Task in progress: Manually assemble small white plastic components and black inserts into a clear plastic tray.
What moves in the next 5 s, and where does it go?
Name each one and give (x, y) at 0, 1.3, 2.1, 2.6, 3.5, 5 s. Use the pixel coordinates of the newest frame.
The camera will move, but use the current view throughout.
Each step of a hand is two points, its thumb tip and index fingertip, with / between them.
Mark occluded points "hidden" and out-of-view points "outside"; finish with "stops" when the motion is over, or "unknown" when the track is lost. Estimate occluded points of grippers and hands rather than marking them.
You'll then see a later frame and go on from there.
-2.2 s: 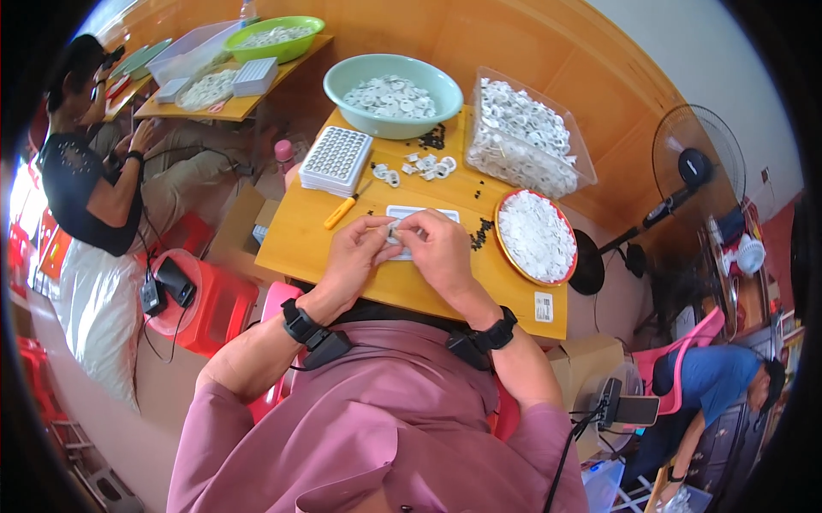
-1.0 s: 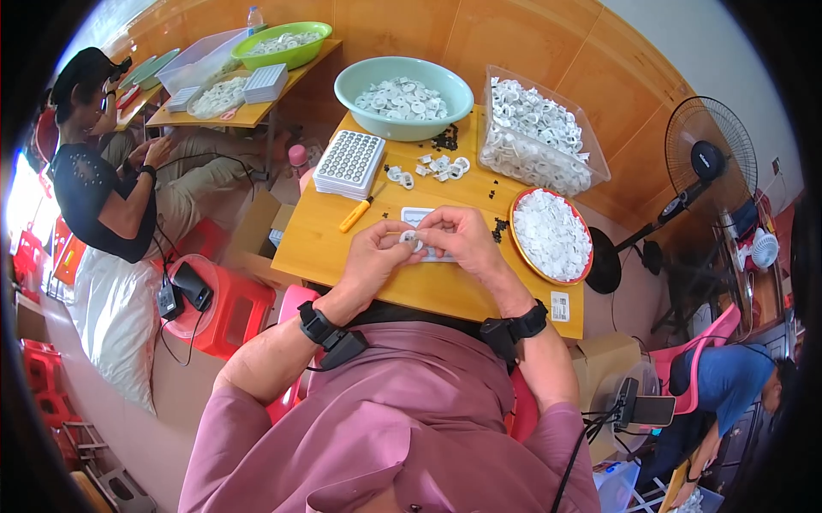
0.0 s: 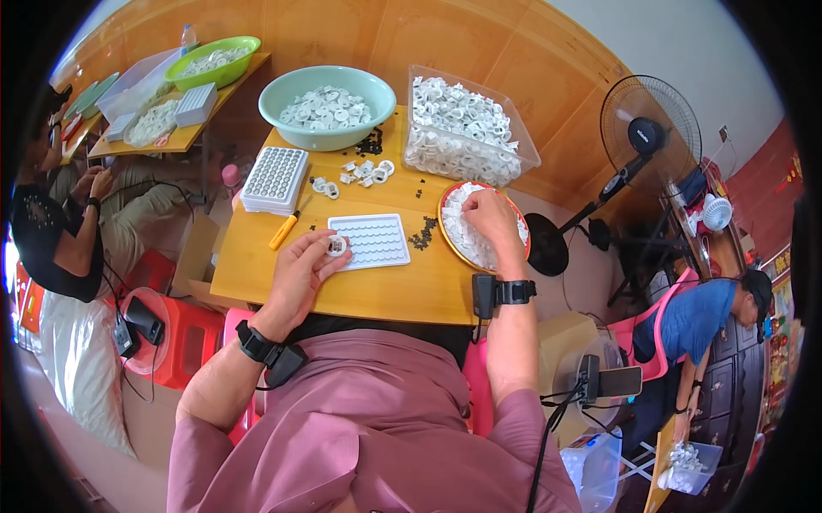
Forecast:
left hand: (324, 240)/(335, 234) (321, 236)/(337, 226) (329, 238)/(346, 231) (333, 239)/(348, 231) (342, 244)/(347, 235) (336, 240)/(351, 234)
right hand: (471, 215)/(467, 214) (357, 236)/(357, 233) (354, 243)/(352, 236) (354, 242)/(352, 236) (354, 243)/(352, 237) (351, 249)/(349, 236)

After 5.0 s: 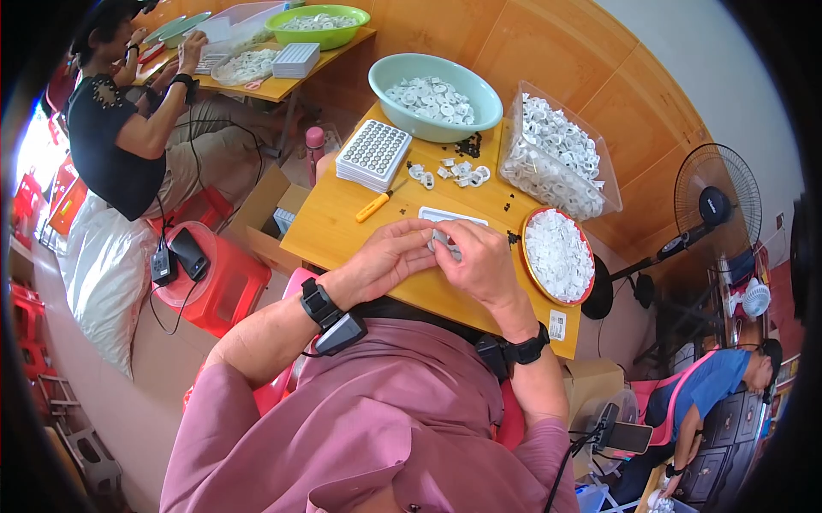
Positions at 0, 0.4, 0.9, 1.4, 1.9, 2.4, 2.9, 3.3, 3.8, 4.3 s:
white plastic ring housing: (438, 239) (438, 241) (435, 232) (431, 229) (433, 231) (463, 130) hidden hidden hidden hidden
left hand: (426, 230)/(441, 228) (426, 232)/(440, 229) (425, 228)/(434, 218) (426, 229)/(435, 218) (424, 227)/(430, 220) (434, 231)/(441, 237) (439, 256)/(428, 276) (432, 288)/(405, 292) (422, 285)/(402, 289) (324, 342)/(321, 334)
right hand: (440, 243)/(442, 230) (440, 243)/(444, 235) (438, 241)/(442, 226) (434, 242)/(438, 226) (435, 242)/(438, 227) (484, 160)/(483, 151) (448, 254)/(447, 250) (442, 272)/(441, 266) (426, 287)/(429, 287) (480, 282)/(495, 292)

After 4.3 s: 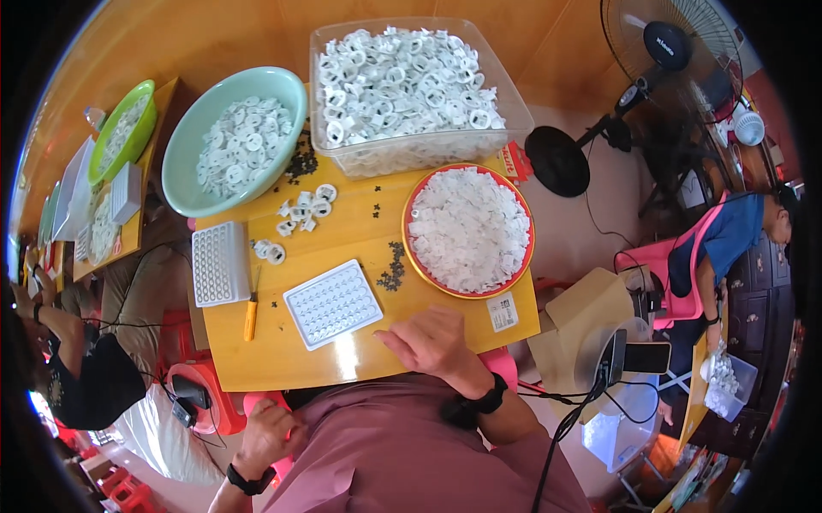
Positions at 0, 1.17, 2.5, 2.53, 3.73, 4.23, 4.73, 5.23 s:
bunch of white ring housings: (306, 209) (306, 209) (306, 209) (306, 209) (305, 235) (302, 243) stops
left hand: (303, 427)/(296, 425) (296, 432)/(293, 425) (299, 421)/(303, 416) (300, 420)/(305, 416) (317, 321)/(291, 285) (338, 344)/(308, 290) (332, 335)/(306, 279) (309, 330)/(293, 302)
right hand: (382, 332)/(402, 335) (414, 331)/(446, 346) (383, 332)/(385, 325) (378, 332)/(372, 318) (318, 226)/(302, 219) (371, 268)/(364, 245) (372, 266)/(366, 246) (342, 213)/(348, 211)

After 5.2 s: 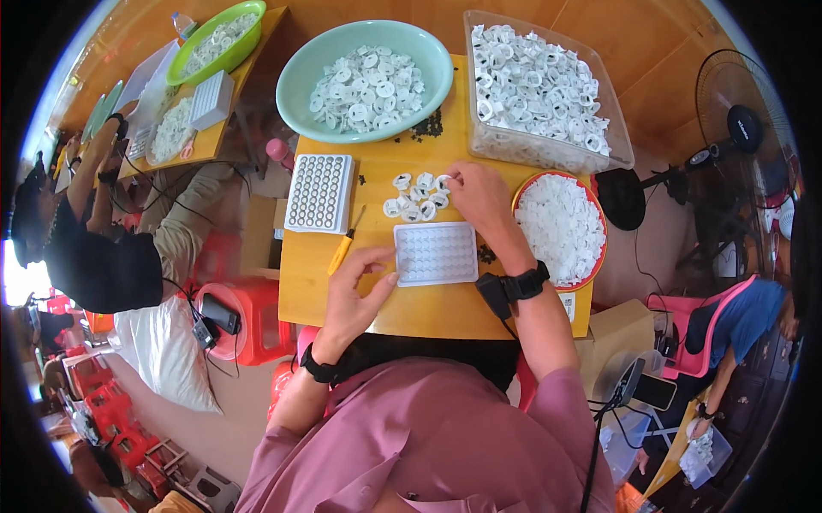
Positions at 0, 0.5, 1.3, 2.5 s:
clear plastic tray lid: (435, 253) (435, 253) (435, 253) (468, 321)
white plastic ring housing: (444, 183) (416, 283) (373, 273) (366, 274)
left hand: (398, 279)/(389, 249) (409, 290)/(413, 269) (365, 275)/(367, 263) (365, 274)/(367, 262)
right hand: (451, 181)/(455, 182) (427, 286)/(425, 278) (467, 280)/(470, 276) (491, 341)/(481, 308)

